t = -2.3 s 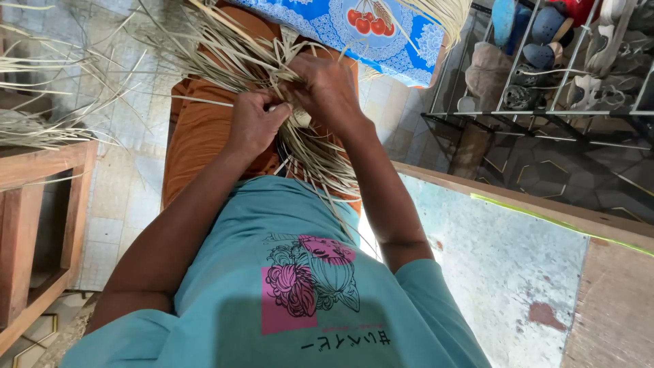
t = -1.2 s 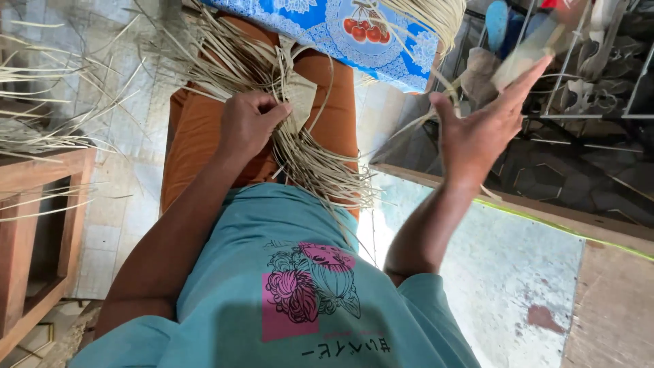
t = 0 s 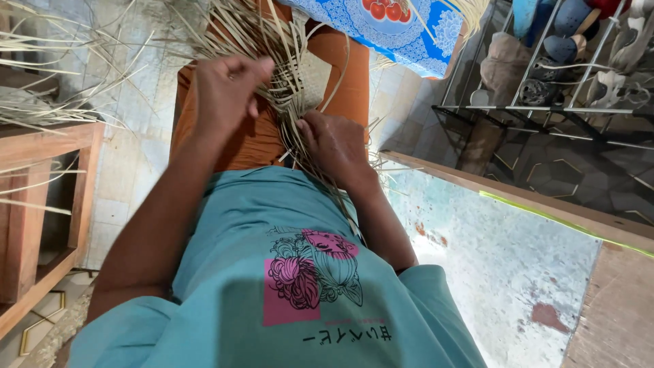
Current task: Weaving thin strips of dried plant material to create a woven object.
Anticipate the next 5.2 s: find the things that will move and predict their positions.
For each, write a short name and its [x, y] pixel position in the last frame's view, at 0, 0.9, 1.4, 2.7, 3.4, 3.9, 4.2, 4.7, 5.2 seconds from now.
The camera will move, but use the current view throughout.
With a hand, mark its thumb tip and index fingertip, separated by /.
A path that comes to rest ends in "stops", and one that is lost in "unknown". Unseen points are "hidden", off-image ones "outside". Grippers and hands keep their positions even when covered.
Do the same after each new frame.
left hand: [267, 64]/[267, 76] [302, 93]/[298, 91] [291, 94]/[293, 108] [299, 95]/[289, 115] [284, 79]/[274, 100] [289, 89]/[283, 99] [281, 96]/[281, 97] [279, 97]/[283, 97] [280, 104]/[283, 103]
right hand: [299, 122]/[308, 131] [309, 89]/[296, 78] [274, 74]/[278, 82] [269, 111]/[268, 115] [316, 94]/[316, 91] [314, 90]/[316, 91] [312, 90]/[316, 91] [309, 92]/[313, 94] [285, 94]/[277, 89]

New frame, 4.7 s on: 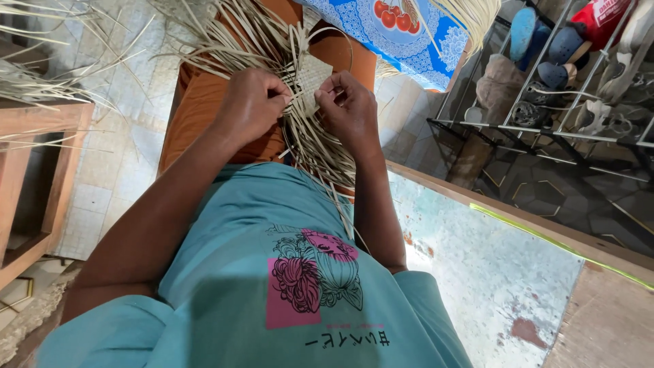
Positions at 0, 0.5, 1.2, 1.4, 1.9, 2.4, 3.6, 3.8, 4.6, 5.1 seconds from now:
left hand: [286, 94]/[290, 94] [288, 101]/[290, 101] [282, 103]/[285, 101] [283, 106]/[288, 104] [290, 102]/[294, 103] [296, 106]/[299, 109] [296, 94]/[300, 101] [300, 96]/[302, 102] [302, 93]/[304, 95] [304, 103]/[304, 106]
right hand: [319, 92]/[323, 94] [294, 91]/[287, 85] [289, 113]/[299, 109] [295, 117]/[301, 113] [304, 129]/[305, 129] [303, 108]/[308, 118] [313, 126]/[318, 128] [315, 129]/[325, 132] [317, 144]/[310, 162] [311, 130]/[317, 130]

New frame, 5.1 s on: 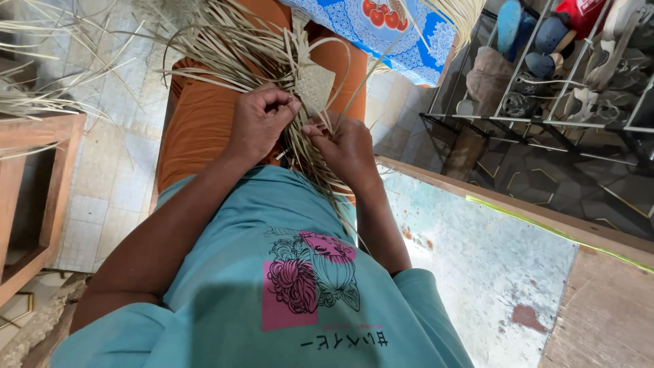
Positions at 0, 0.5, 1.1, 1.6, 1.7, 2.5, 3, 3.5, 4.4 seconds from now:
left hand: [298, 103]/[298, 106] [295, 104]/[287, 115] [294, 97]/[282, 118] [306, 104]/[301, 102] [305, 101]/[301, 105] [310, 93]/[301, 84] [312, 91]/[298, 53] [314, 89]/[294, 43] [304, 81]/[296, 81]
right hand: [306, 129]/[312, 129] [293, 78]/[306, 99] [357, 37]/outside [314, 93]/[311, 57] [305, 98]/[306, 45] [303, 92]/[298, 74] [308, 76]/[306, 87] [302, 78]/[296, 82] [330, 72]/[314, 75]

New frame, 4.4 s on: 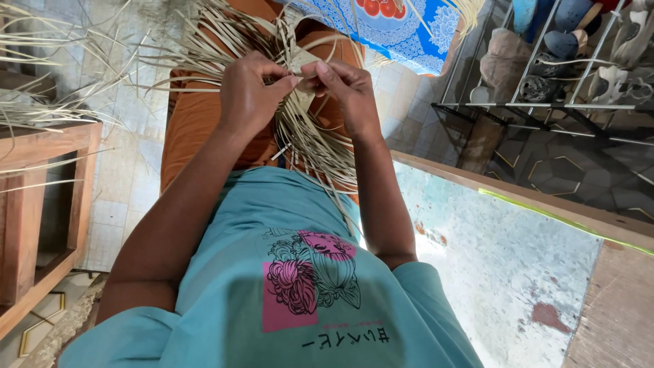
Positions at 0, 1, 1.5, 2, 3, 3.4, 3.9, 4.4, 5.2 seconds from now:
woven straw piece with loose strips: [296, 82] [302, 88] [301, 89] [304, 95] [283, 88] stops
left hand: [296, 76]/[289, 77] [299, 102]/[294, 108] [295, 102]/[289, 105] [298, 111]/[291, 111] [280, 107]/[277, 112] [272, 106]/[276, 107] [277, 110]/[284, 114] [279, 107]/[285, 111] [287, 105]/[282, 117]
right hand: [319, 66]/[304, 69] [238, 158]/[229, 151] [226, 168]/[216, 156] [165, 232]/[178, 225] [274, 98]/[273, 96] [281, 129]/[284, 130] [299, 120]/[310, 133] [294, 129]/[298, 133] [279, 88]/[273, 81]

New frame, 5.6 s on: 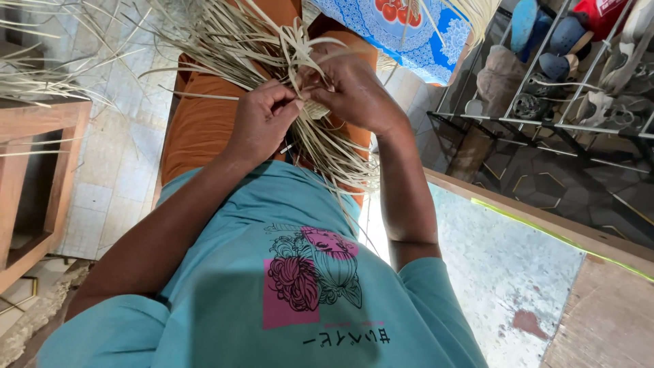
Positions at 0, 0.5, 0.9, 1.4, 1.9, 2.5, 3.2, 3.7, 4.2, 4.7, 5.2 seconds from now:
woven straw piece with loose strips: [309, 90] [304, 83] [310, 92] [309, 91] [308, 86] [310, 90] [312, 84] [310, 85] [312, 86] [316, 84] [321, 80]
left hand: [302, 101]/[297, 113] [296, 94]/[299, 104] [296, 96]/[301, 104] [302, 100]/[296, 111] [296, 92]/[294, 93] unknown
right hand: [300, 93]/[318, 96] [302, 107]/[309, 105] [348, 166]/[379, 174] [361, 52]/[452, 11] [300, 127]/[321, 146] [301, 130]/[316, 145] [303, 125]/[317, 136] [315, 77]/[303, 78] [309, 83]/[323, 83] [398, 52]/[393, 60] [315, 69]/[325, 72]

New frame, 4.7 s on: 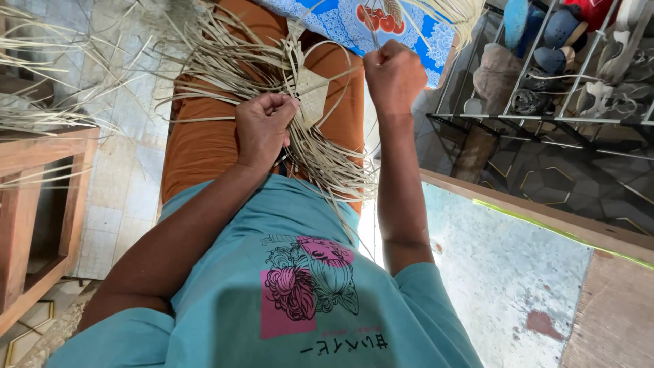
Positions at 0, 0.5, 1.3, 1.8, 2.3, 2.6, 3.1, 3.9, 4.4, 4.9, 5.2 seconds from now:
woven straw piece with loose strips: [304, 98] [305, 95] [309, 96] [314, 97] [297, 91] [296, 93] [296, 94] [288, 98] [292, 102] stops
left hand: [296, 100]/[296, 108] [297, 103]/[297, 100] [246, 102]/[264, 125] [301, 96]/[304, 110] [259, 102]/[260, 101] [269, 92]/[263, 88] [291, 96]/[289, 102] [281, 113]/[284, 112] [282, 116]/[285, 115] [282, 113]/[285, 116] [289, 117]/[288, 119]
right hand: [382, 61]/[378, 70] [297, 85]/[308, 87] [249, 109]/[256, 99] [191, 179]/[198, 170] [298, 81]/[291, 75] [306, 80]/[305, 82] [303, 90]/[304, 90] [285, 115]/[288, 113] [288, 143]/[286, 149] [296, 137]/[298, 138] [281, 105]/[282, 114]

